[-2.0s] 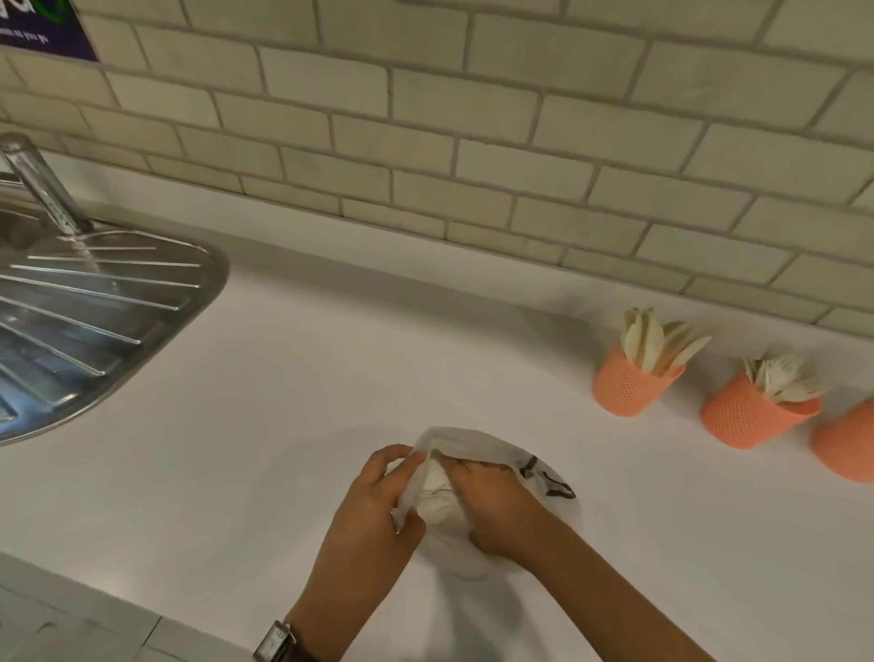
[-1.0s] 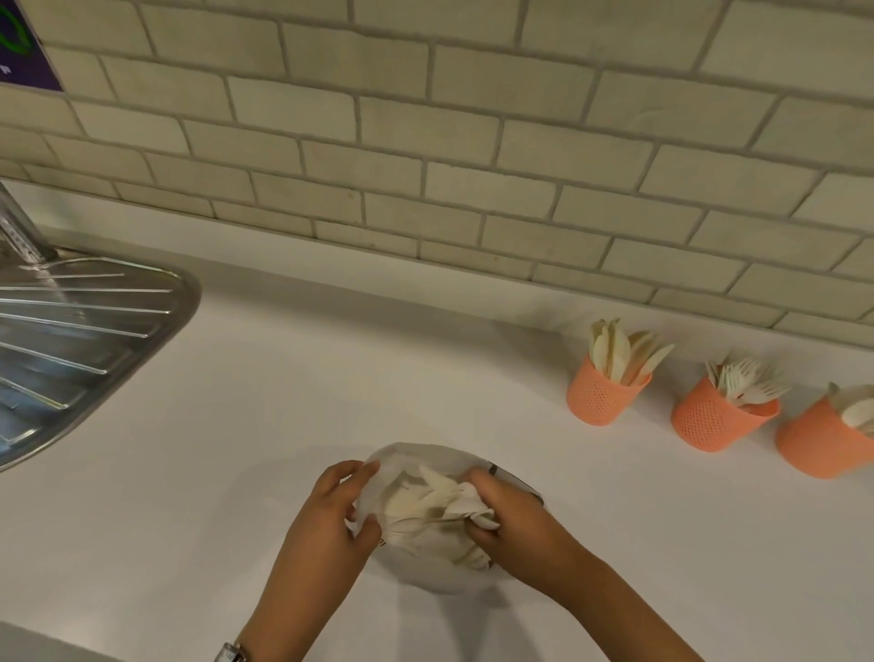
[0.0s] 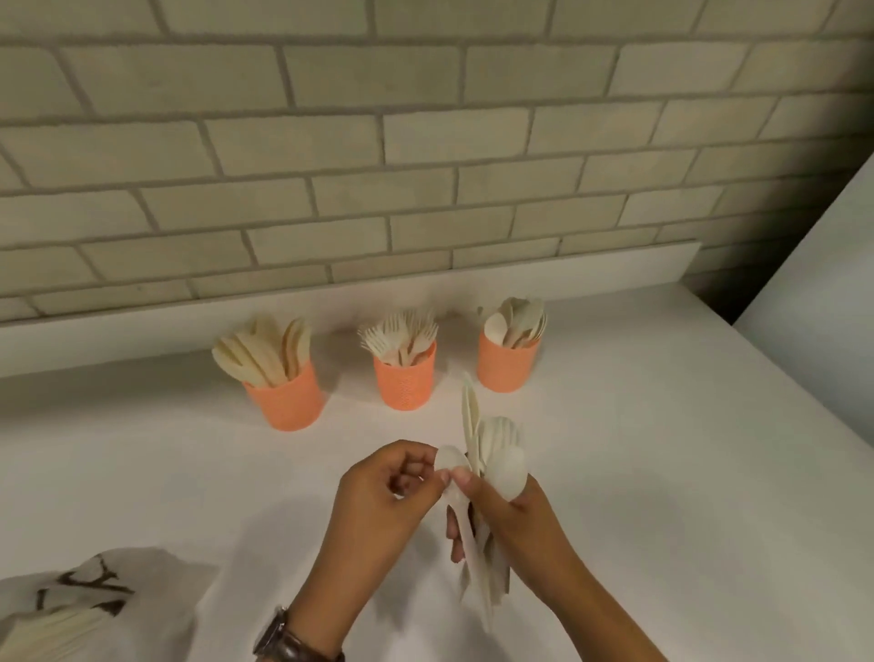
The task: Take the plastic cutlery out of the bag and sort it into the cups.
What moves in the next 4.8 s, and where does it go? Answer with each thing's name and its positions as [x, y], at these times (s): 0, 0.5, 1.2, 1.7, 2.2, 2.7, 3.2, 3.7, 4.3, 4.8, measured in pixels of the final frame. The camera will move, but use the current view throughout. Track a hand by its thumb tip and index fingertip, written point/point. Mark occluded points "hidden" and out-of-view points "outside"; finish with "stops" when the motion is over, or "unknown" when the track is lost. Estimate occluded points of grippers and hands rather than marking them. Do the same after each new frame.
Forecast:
bunch of white plastic cutlery: [489, 491] [646, 436] [618, 438] [611, 443] [612, 439] [584, 452] [539, 468] [580, 475] [501, 473] [421, 499]
white plastic spoon: [464, 519] [527, 300] hidden hidden hidden hidden hidden hidden hidden hidden
white plastic spoon: hidden [654, 424] [622, 419] [524, 286] [503, 322] hidden hidden hidden hidden hidden
white plastic spoon: hidden hidden hidden hidden hidden [556, 418] [476, 303] [509, 317] hidden hidden
few white plastic knives: hidden hidden hidden hidden hidden hidden hidden hidden [489, 459] [410, 503]
left hand: [445, 472]/[446, 465] [503, 276]/[512, 273] [662, 423]/[624, 391] [518, 262]/[491, 248] [520, 333]/[492, 301] [569, 391]/[569, 392] [439, 258]/[439, 256] [500, 300]/[498, 305] [463, 414]/[461, 404] [359, 449]/[364, 456]
right hand: [452, 465]/[451, 514] [607, 409]/[631, 462] [588, 423]/[591, 426] [592, 454]/[587, 445] [593, 449]/[587, 440] [565, 465]/[553, 455] [522, 480]/[508, 467] [559, 477]/[549, 468] [475, 453]/[464, 467] [381, 471]/[378, 473]

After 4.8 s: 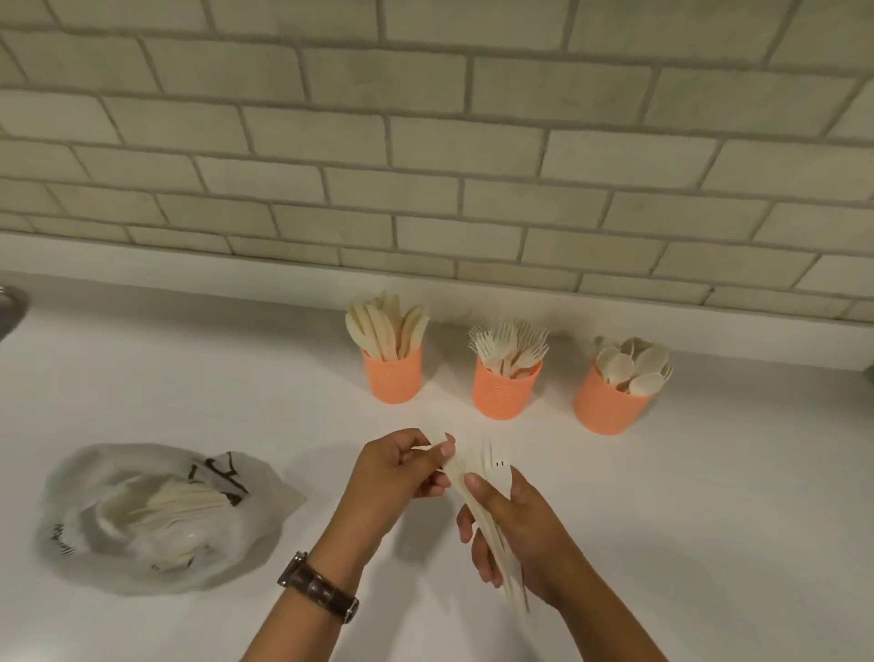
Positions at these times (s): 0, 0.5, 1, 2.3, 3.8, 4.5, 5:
translucent white plastic bag: [161, 519] [161, 519] [161, 519] [161, 519] [242, 506] [212, 507] [199, 505]
bunch of white plastic cutlery: [494, 512] [501, 515] [528, 495] [522, 308] hidden hidden hidden
few white plastic knives: [483, 512] [496, 526] [373, 337] hidden hidden hidden hidden
bunch of white plastic cutlery: hidden hidden hidden hidden [161, 506] [161, 498] [113, 426]
left hand: [450, 444]/[452, 451] [471, 457]/[473, 483] [337, 287]/[348, 296] [406, 443]/[422, 432] [69, 514]/[103, 448] [52, 499]/[94, 437] [70, 492]/[71, 452]
right hand: [465, 471]/[459, 471] [462, 471]/[462, 487] [492, 458]/[500, 473] [525, 296]/[525, 281] [182, 555]/[182, 467] [176, 502]/[185, 475] [81, 458]/[101, 431]

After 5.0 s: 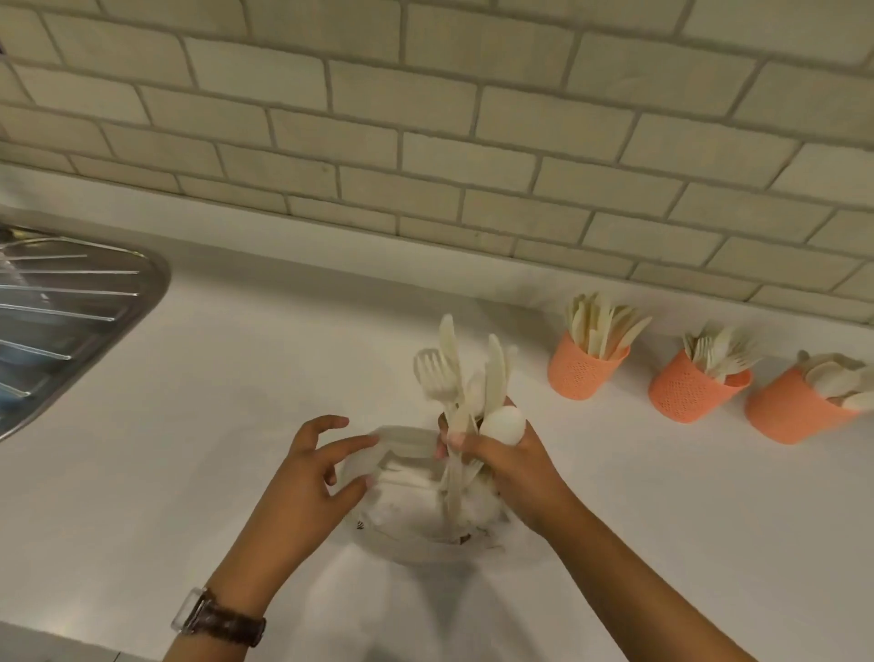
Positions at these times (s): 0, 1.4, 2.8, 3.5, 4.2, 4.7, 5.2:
bunch of white plastic cutlery: [467, 416] outside outside outside outside outside outside
white plastic fork: [440, 389] outside [777, 329] hidden hidden hidden hidden
white plastic spoon: hidden outside [853, 429] outside [860, 383] hidden hidden
white plastic knife: hidden hidden hidden hidden outside outside [696, 319]
left hand: [371, 476]/[381, 437] outside [753, 307]/[758, 311] [857, 387]/[859, 379] [843, 380]/[848, 369] [855, 392]/[850, 389] [676, 303]/[679, 302]
right hand: [449, 447]/[444, 420] outside outside/[854, 454] outside outside outside [848, 448]/[849, 462]

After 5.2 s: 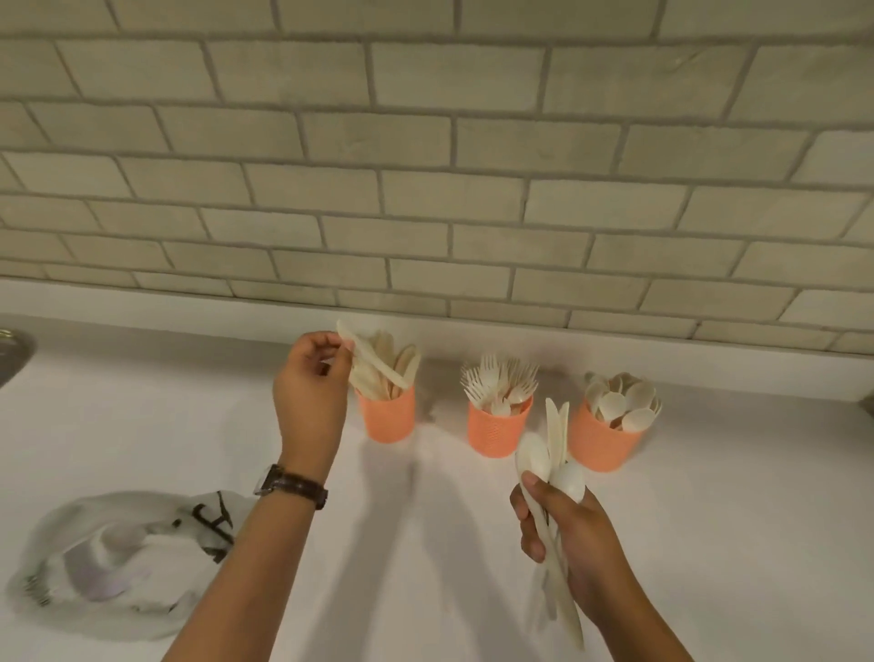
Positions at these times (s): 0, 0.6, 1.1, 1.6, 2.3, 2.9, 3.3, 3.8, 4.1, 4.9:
bunch of white plastic cutlery: [553, 498] [542, 495] [538, 492] [543, 495] [551, 504] [746, 550] [776, 564] [759, 558] [728, 555] [534, 535]
white plastic knife: hidden hidden [514, 508] [364, 369] hidden hidden hidden hidden hidden hidden
white plastic spoon: [537, 471] [526, 464] [522, 463] [525, 471] [524, 487] [607, 373] [633, 399] [620, 411] [646, 413] hidden
pair of white plastic knives: hidden hidden hidden hidden [552, 456] [759, 503] [781, 514] [758, 502] [728, 496] [511, 469]
white plastic spoon: hidden hidden hidden hidden [559, 497] [767, 545] [804, 558] [784, 548] [748, 547] [536, 539]
left hand: [347, 343]/[345, 342] [507, 456]/[503, 453] [491, 436]/[484, 439] [348, 341]/[341, 345] [513, 456]/[522, 456] [580, 341]/[590, 343] [619, 365]/[620, 369] [613, 409]/[609, 395] [649, 455]/[655, 434] [501, 429]/[496, 462]
right hand: [522, 475]/[524, 491] [509, 463]/[505, 468] [512, 460]/[497, 507] [517, 465]/[509, 478] [519, 470]/[510, 476] [716, 501]/[686, 515] [746, 515]/[718, 529] [710, 514]/[704, 528] [773, 503]/[687, 515] [536, 496]/[505, 520]

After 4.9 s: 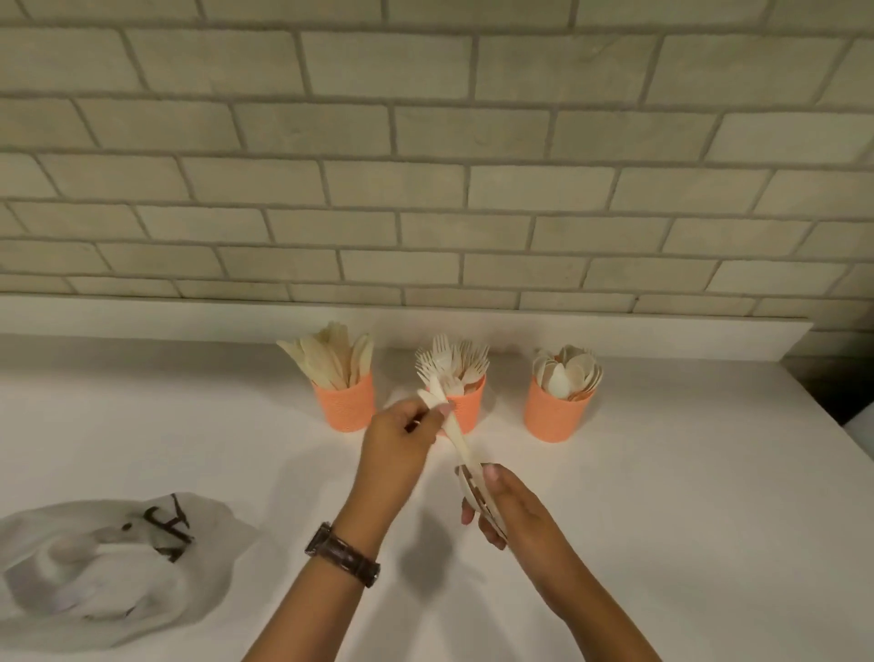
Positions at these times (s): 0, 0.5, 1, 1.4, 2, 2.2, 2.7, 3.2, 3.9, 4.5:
translucent white plastic bag: [116, 571] [116, 571] [116, 571] [116, 571] [116, 571] [116, 571] [116, 571] [54, 567] [76, 572] [116, 600]
pair of white plastic knives: [457, 440] [419, 397] [455, 426] [436, 412] [328, 353] hidden hidden hidden hidden hidden
white plastic spoon: [478, 500] [604, 341] [590, 365] [583, 369] [583, 376] [583, 376] hidden hidden hidden hidden
white plastic spoon: hidden hidden hidden hidden hidden hidden hidden hidden [92, 576] [163, 458]
white plastic fork: hidden hidden hidden hidden hidden hidden hidden hidden [109, 545] [147, 497]
left hand: [446, 403]/[442, 434] [394, 363]/[402, 385] [431, 393]/[429, 421] [414, 376]/[406, 403] [336, 355]/[326, 358] [339, 373]/[317, 332] [45, 552]/[51, 549] [10, 590]/[37, 517] outside/[1, 515] [50, 545]/[55, 509]
right hand: [480, 462]/[455, 488] [598, 343]/[583, 336] [587, 382]/[585, 382] [582, 381]/[589, 397] [484, 503]/[495, 466] [444, 512]/[446, 480] [225, 593]/[205, 586] [79, 587]/[91, 537] [119, 553]/[115, 535] [123, 478]/[128, 497]

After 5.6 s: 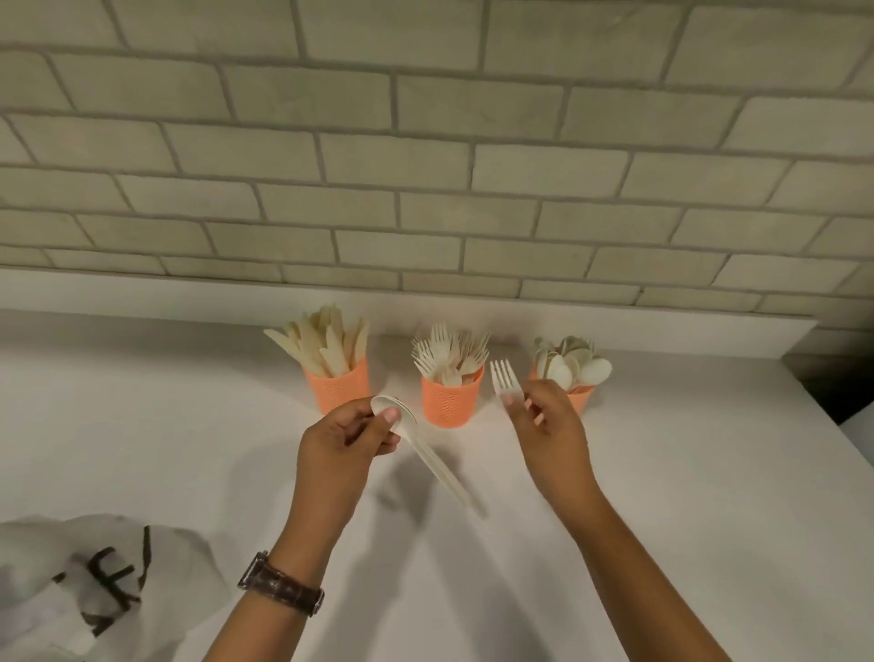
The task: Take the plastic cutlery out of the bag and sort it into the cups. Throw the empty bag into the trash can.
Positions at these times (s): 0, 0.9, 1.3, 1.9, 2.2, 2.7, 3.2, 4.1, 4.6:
translucent white plastic bag: [98, 590] [98, 590] [98, 590] [98, 590] [98, 590] [98, 590] [81, 620] outside hidden
white plastic spoon: [417, 440] [491, 335] [566, 335] hidden hidden hidden hidden hidden hidden
left hand: [392, 410]/[398, 404] [465, 314]/[469, 311] [562, 309]/[560, 315] [467, 433]/[480, 420] [138, 651]/[146, 641] outside outside outside outside
right hand: [503, 394]/[501, 406] [539, 417]/[530, 404] [617, 478]/[605, 467] [463, 509]/[452, 491] outside/[227, 588] outside outside/[3, 639] outside unknown

